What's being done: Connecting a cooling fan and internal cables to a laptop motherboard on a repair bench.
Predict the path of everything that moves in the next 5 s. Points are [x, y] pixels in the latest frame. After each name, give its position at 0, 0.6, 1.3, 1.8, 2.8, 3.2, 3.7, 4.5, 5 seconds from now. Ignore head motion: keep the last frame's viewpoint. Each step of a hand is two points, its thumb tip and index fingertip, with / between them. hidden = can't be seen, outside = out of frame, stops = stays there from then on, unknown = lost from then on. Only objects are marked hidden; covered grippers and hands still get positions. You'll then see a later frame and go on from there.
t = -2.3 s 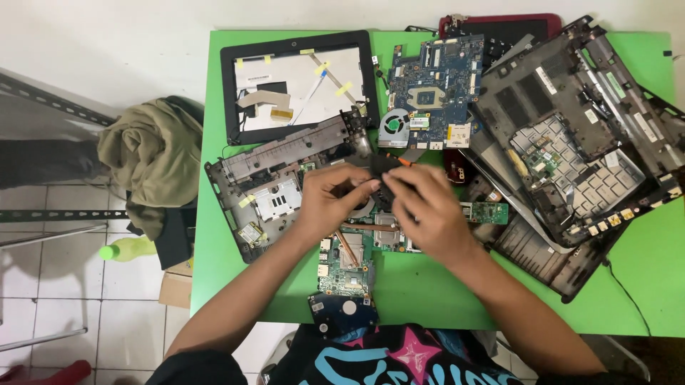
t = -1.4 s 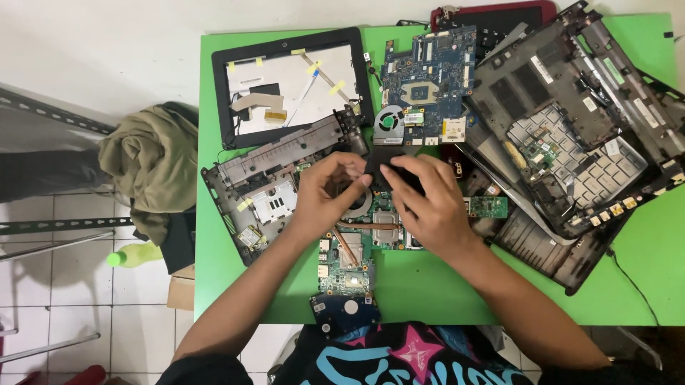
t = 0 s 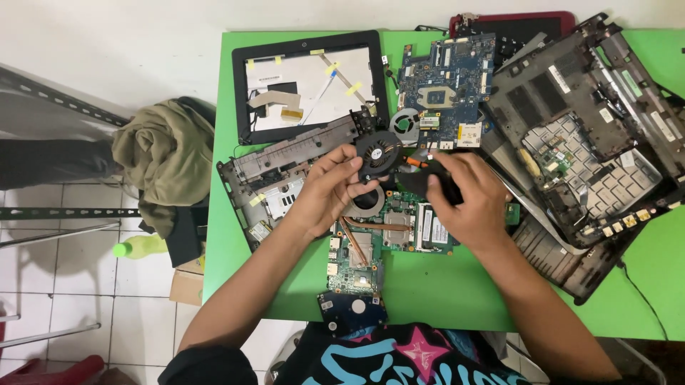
black cooling fan: [378, 154] [405, 198] [412, 199] [411, 197] [409, 199] [404, 188] [406, 180] [405, 179] [400, 180]
black cloth: [433, 182] [449, 202] [450, 203] [450, 202] [449, 206] [439, 208] [433, 191] [435, 192] [438, 194]
left hand: [358, 162]/[361, 163] [376, 184]/[377, 196] [393, 204]/[393, 192] [392, 203]/[392, 201] [391, 205]/[391, 199] [383, 190]/[376, 181] [387, 183]/[382, 181] [378, 178]/[384, 181] [380, 180]/[382, 166]
right hand: [434, 177]/[434, 159] [429, 197]/[429, 184] [430, 194]/[430, 179] [429, 195]/[425, 181] [422, 200]/[423, 185] [418, 202]/[424, 194] [412, 195]/[413, 191] [416, 187]/[412, 191] [420, 188]/[414, 190]

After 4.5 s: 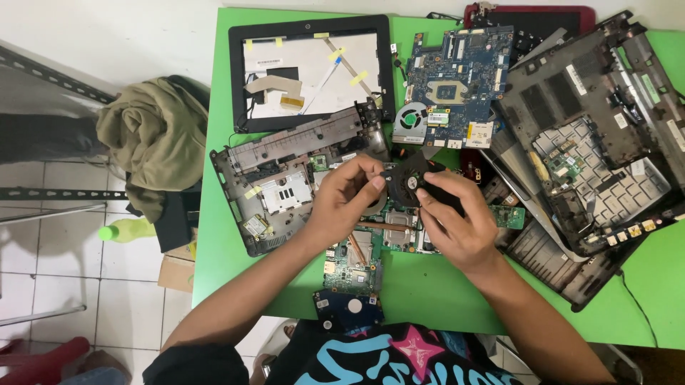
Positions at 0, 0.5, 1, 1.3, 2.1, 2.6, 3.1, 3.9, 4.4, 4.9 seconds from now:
black cooling fan: [410, 181] [405, 182] [420, 172] [416, 176] [412, 204] [398, 191] [410, 175] [392, 163] [389, 165] [376, 167]
black cloth: [441, 197] [444, 197] [454, 197] [442, 206] hidden hidden hidden hidden [431, 198] [438, 213]
left hand: [381, 178]/[387, 182] [383, 181]/[386, 165] [352, 172]/[354, 159] [364, 235]/[366, 174] [369, 199]/[389, 176] [376, 190]/[376, 174] [363, 176]/[366, 160] [353, 231]/[354, 179] [354, 233]/[357, 171] [349, 230]/[357, 164]
right hand: [421, 190]/[417, 194] [426, 192]/[419, 194] [437, 182]/[441, 174] [446, 181]/[466, 148] [436, 203]/[457, 171] [415, 208]/[438, 165] [424, 192]/[445, 150] [406, 178]/[417, 160] [410, 167]/[408, 150] [397, 153]/[384, 141]

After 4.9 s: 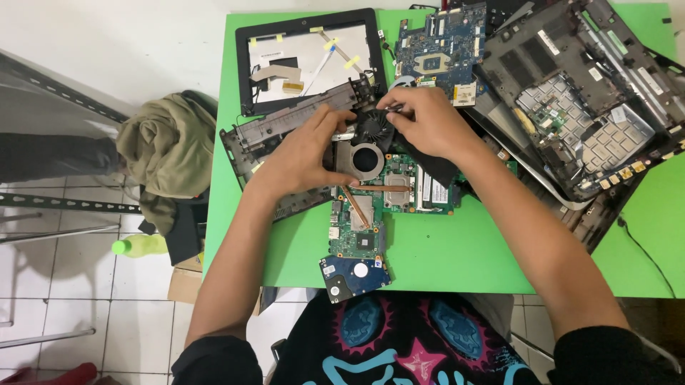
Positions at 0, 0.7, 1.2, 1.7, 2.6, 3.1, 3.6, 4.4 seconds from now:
black cooling fan: [374, 125] [378, 127] [396, 111] [388, 130] [372, 163] stops
black cloth: [436, 167] [433, 169] [436, 165] [450, 176] [443, 184] stops
left hand: [352, 187]/[355, 120] [367, 190]/[356, 146] [371, 195]/[361, 154] [380, 173]/[374, 147] [369, 147]/[370, 144] [372, 150]/[368, 147] [373, 150]/[370, 147] [372, 152]/[369, 128]
right hand: [392, 111]/[379, 103] [398, 125]/[385, 108] [427, 113]/[415, 85] [412, 136]/[399, 114] [387, 151]/[373, 136] [393, 149]/[377, 143] [397, 155]/[385, 146] [388, 161]/[378, 144]

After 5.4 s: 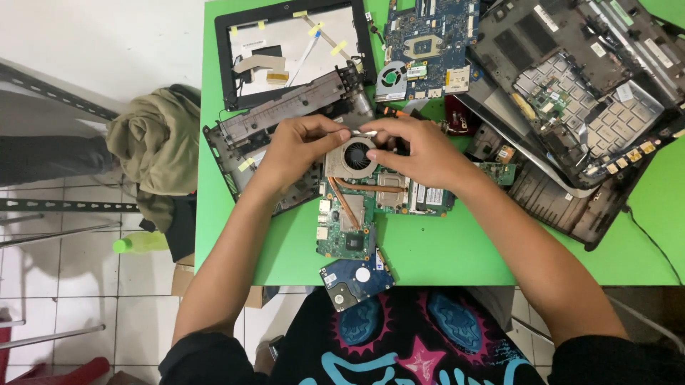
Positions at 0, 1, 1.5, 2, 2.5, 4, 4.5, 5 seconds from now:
black cooling fan: [356, 156] [356, 162] [355, 162] [358, 170] [357, 170] [363, 145] stops
left hand: [348, 134]/[350, 130] [343, 159]/[343, 126] [345, 162]/[344, 142] [342, 156]/[347, 148] [344, 157]/[343, 150] [348, 174]/[357, 122] stops
right hand: [370, 156]/[362, 130] [372, 150]/[359, 145] [365, 155]/[357, 139] [372, 169]/[368, 154] [370, 167]/[364, 153] [378, 143]/[372, 127] [377, 145]/[374, 129] [378, 147]/[380, 134]

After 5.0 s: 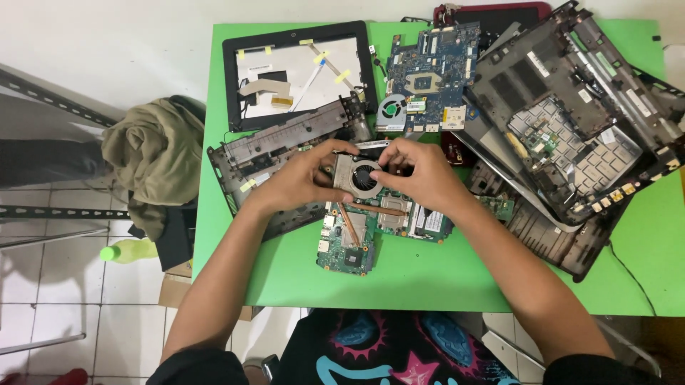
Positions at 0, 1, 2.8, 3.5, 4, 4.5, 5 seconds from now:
left hand: [349, 205]/[357, 154] [349, 201]/[355, 159] [353, 200]/[361, 158] [352, 209]/[357, 160] [357, 197]/[361, 155] [353, 197]/[353, 164] [348, 183]/[355, 164]
right hand: [378, 177]/[381, 165] [375, 338]/[368, 333] unknown

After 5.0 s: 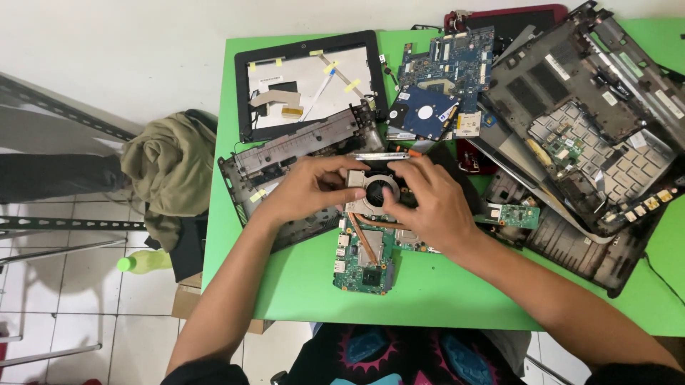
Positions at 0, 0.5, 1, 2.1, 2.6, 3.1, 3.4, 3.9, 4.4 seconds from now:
left hand: [357, 191]/[364, 172] [352, 187]/[365, 167] [346, 189]/[366, 172] [355, 200]/[355, 182] stops
right hand: [387, 188]/[389, 167] [407, 181]/[394, 180] [417, 177]/[398, 178] [410, 179]/[392, 180] [408, 180]/[390, 181] [412, 178]/[393, 178] [410, 173]/[390, 174] [395, 212]/[390, 182] [389, 209]/[391, 193]

